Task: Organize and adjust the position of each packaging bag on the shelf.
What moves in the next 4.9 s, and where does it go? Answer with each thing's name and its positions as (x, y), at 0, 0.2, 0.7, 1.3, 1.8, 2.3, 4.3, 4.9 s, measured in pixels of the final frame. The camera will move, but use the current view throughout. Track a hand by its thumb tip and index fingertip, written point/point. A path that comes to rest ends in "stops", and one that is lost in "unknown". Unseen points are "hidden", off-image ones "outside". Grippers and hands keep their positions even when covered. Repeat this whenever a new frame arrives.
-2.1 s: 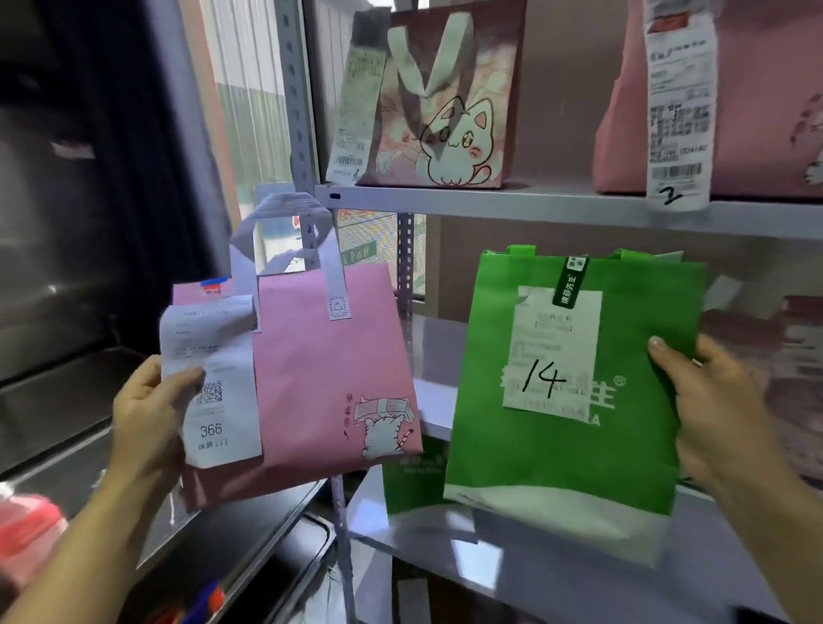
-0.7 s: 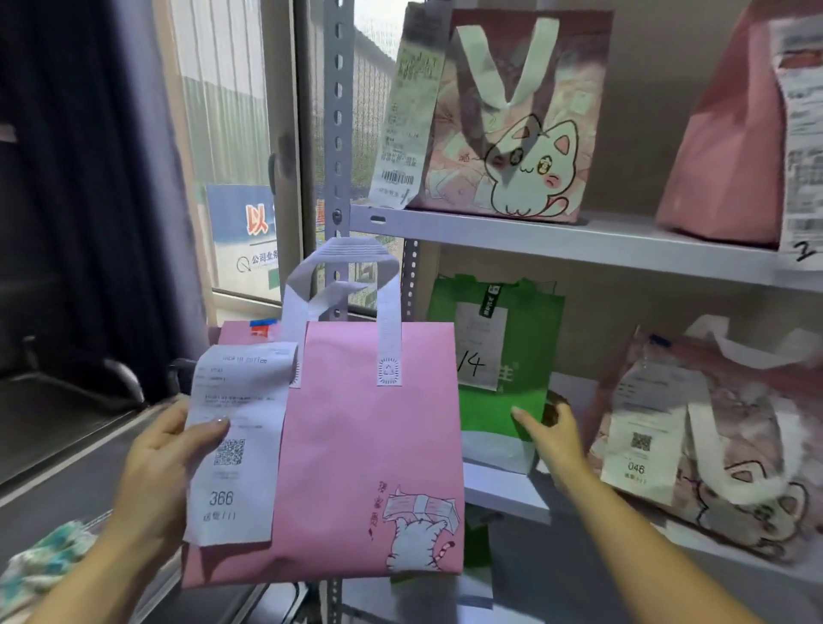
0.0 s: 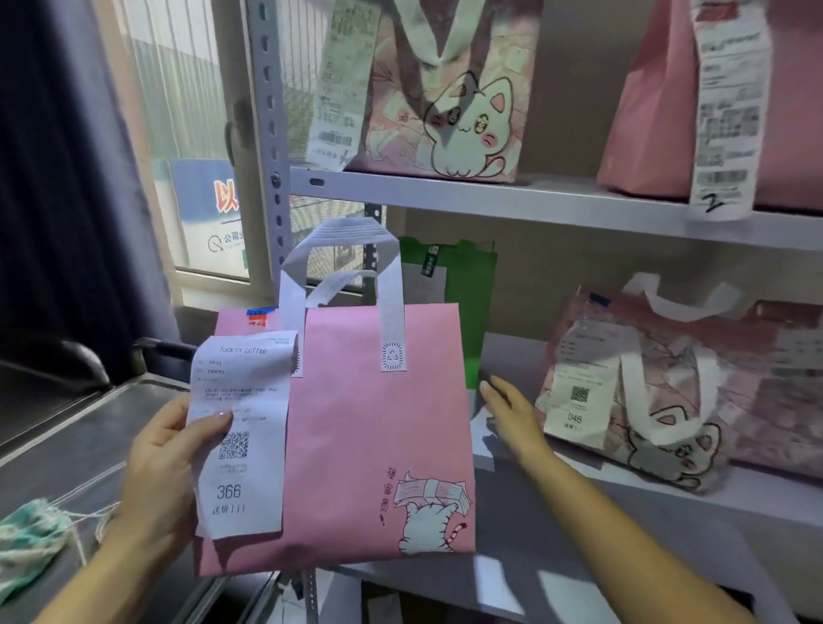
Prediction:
plain pink tote bag with receipt 366: (341, 437) (422, 462) (710, 568) outside outside outside hidden outside
pink patterned cat bag with receipt 046: (637, 392) (637, 392) (637, 392) (637, 392) (604, 374) (575, 357) (595, 354) (595, 354)
pink patterned cat bag with label J8022: (778, 386) (778, 386) (778, 386) (778, 386) (778, 386) (778, 386) hidden outside
left hand: (228, 416)/(236, 402) (318, 438)/(330, 429) (578, 508)/(570, 499) (558, 381)/(526, 347) (543, 355)/(547, 351) (527, 355)/(528, 348) unknown
right hand: (480, 384)/(483, 376) (563, 402)/(543, 404) outside/(796, 539) outside outside outside unknown

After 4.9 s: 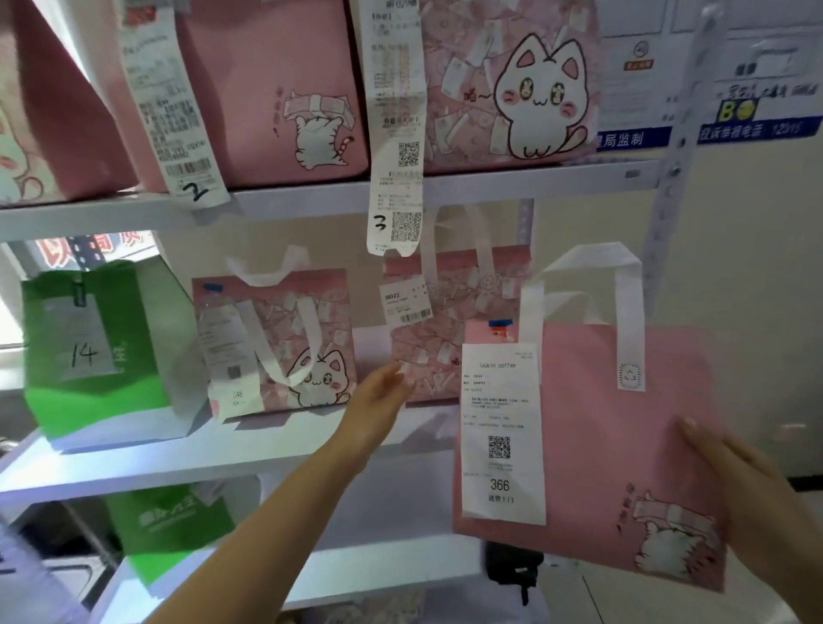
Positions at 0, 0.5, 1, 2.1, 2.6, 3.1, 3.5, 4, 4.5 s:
plain pink tote bag with receipt 366: (592, 450) (518, 459) (491, 472) (646, 439) (652, 478) (660, 528) (613, 519) (528, 377) (483, 351)
pink patterned cat bag with label J8022: (453, 315) (453, 315) (453, 315) (452, 323) (431, 351) (341, 446) outside (309, 573) (340, 564)
left hand: (415, 377)/(405, 359) (405, 456)/(418, 445) (365, 462)/(384, 454) (406, 337)/(399, 332) (374, 353)/(375, 359) (270, 433)/(275, 441) (214, 588)/(220, 597) (214, 589)/(226, 591) (235, 613)/(247, 618)
right hand: (693, 433)/(653, 426) (590, 429)/(580, 438) (570, 446)/(548, 439) (769, 416)/(720, 425) unknown

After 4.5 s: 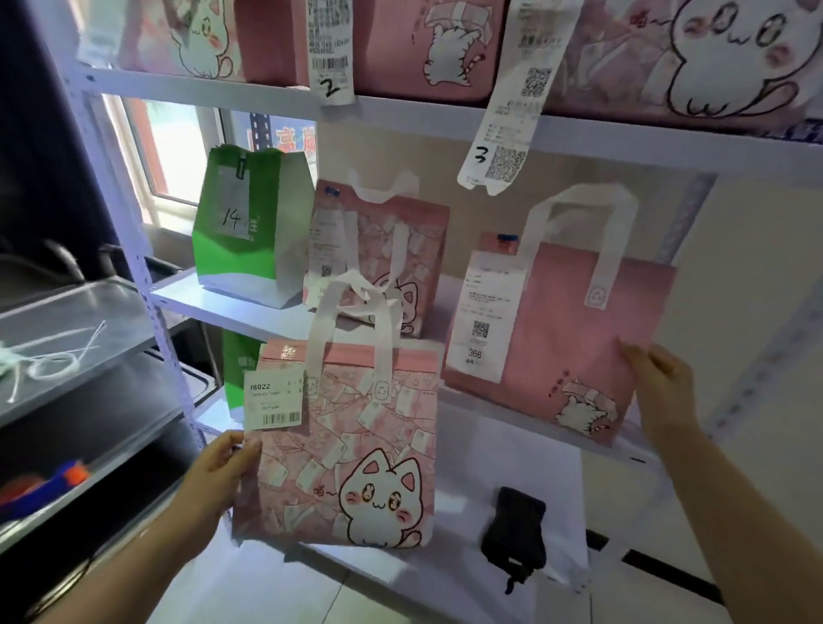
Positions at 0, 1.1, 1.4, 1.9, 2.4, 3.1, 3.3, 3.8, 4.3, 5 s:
plain pink tote bag with receipt 366: (556, 335) (467, 349) stops
pink patterned cat bag with label J8022: (338, 444) (285, 460) (281, 485) (352, 446) (363, 436) (371, 424) (370, 420) stops
left hand: (259, 440)/(266, 448) (227, 440)/(234, 446) (237, 464)/(242, 472) (308, 432)/(312, 435) (323, 433)/(325, 428) (329, 443)/(331, 433) (326, 442)/(330, 430) (317, 451)/(311, 423) (307, 510)/(311, 489) (330, 533)/(327, 505)
right hand: (618, 342)/(624, 362) (399, 471)/(416, 463) (333, 502)/(339, 488) (388, 454)/(388, 450) (389, 454)/(393, 445) (388, 457)/(391, 444) (386, 454)/(389, 441) (382, 461)/(411, 443) (356, 539)/(365, 520) (404, 533)/(425, 524)

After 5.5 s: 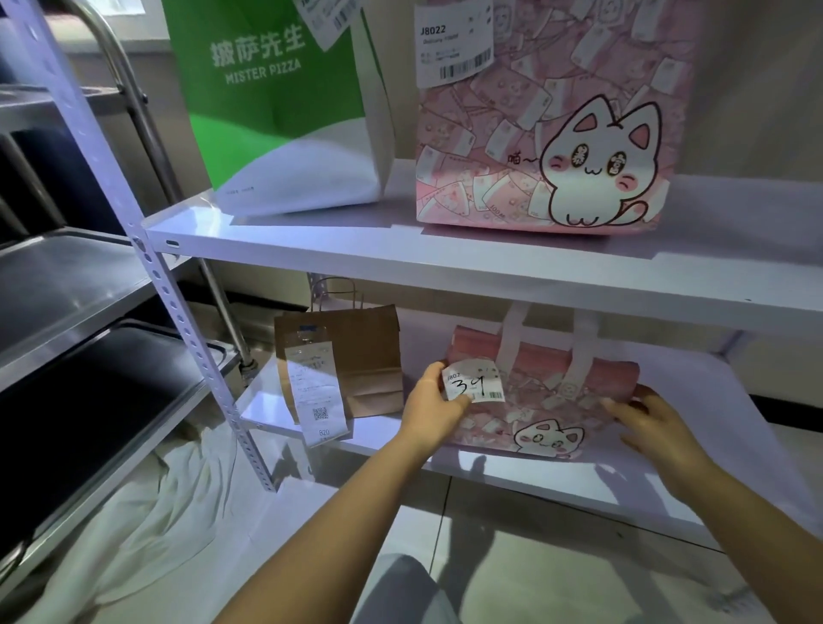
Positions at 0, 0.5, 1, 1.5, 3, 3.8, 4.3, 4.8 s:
left hand: (470, 396)/(459, 370) (443, 446)/(421, 418) (510, 290)/(517, 259) unknown
right hand: (604, 397)/(605, 385) (598, 454)/(582, 420) outside unknown

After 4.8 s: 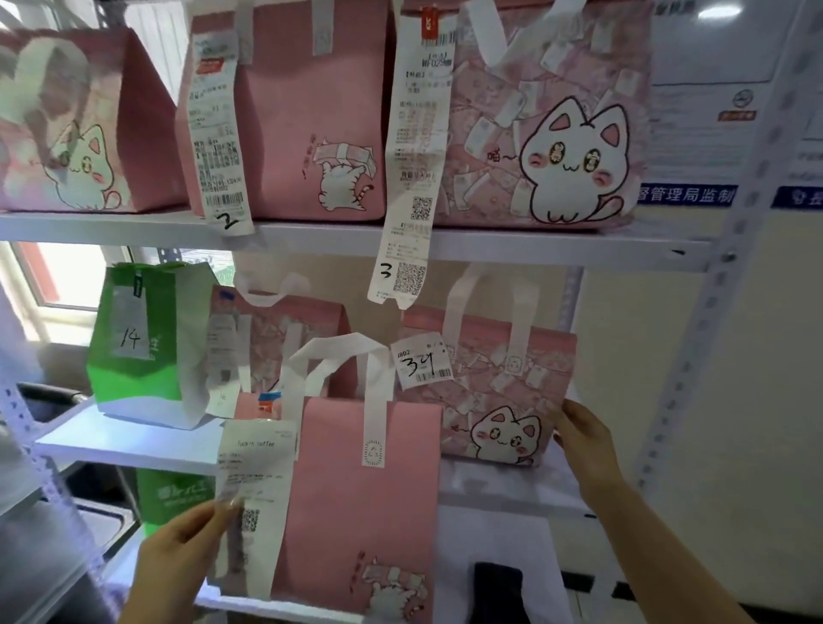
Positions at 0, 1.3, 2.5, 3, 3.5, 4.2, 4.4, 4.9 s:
plain pink tote bag with receipt 366: (332, 508) outside (226, 558) (189, 569) (120, 598) (126, 601) (131, 582) (185, 553)
pink patterned cat bag with label J8022: (308, 522) (308, 522) (375, 515) (380, 535) (400, 525) stops
pink patterned cat bag marked 39: (489, 389) outside stops
green Mister Pizza bag: (174, 499) (174, 499) (174, 499) (174, 499) (174, 502) (212, 548) (247, 551) (269, 563)
left hand: (247, 501)/(245, 501) (71, 594)/(57, 601) (137, 601)/(140, 587) (97, 613)/(97, 611) outside outside outside/(31, 623) (89, 595)/(89, 584)
right hand: (543, 401)/(542, 401) (236, 586)/(227, 571) (392, 562)/(389, 563) (365, 579)/(379, 564) (219, 536)/(255, 511) (288, 538)/(281, 553) (319, 546)/(315, 557) (338, 567)/(339, 562)

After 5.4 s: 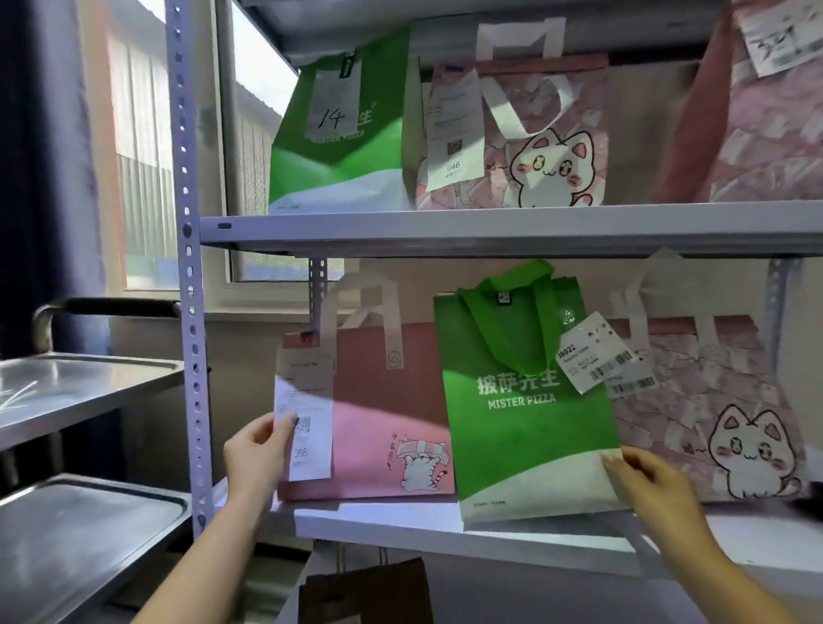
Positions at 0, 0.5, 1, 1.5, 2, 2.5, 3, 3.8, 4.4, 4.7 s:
green Mister Pizza bag: (527, 401) (531, 404) (629, 512) outside outside outside outside outside stops
brown paper bag with receipt: (366, 594) (366, 594) (366, 594) (366, 594) (366, 594) (366, 594) (366, 594) outside outside outside
left hand: (295, 413)/(298, 413) (346, 446)/(337, 416) (529, 534)/(544, 525) outside outside outside outside outside outside outside
right hand: (607, 457)/(599, 455) (602, 490)/(596, 471) outside/(713, 549) outside outside outside outside outside outside outside

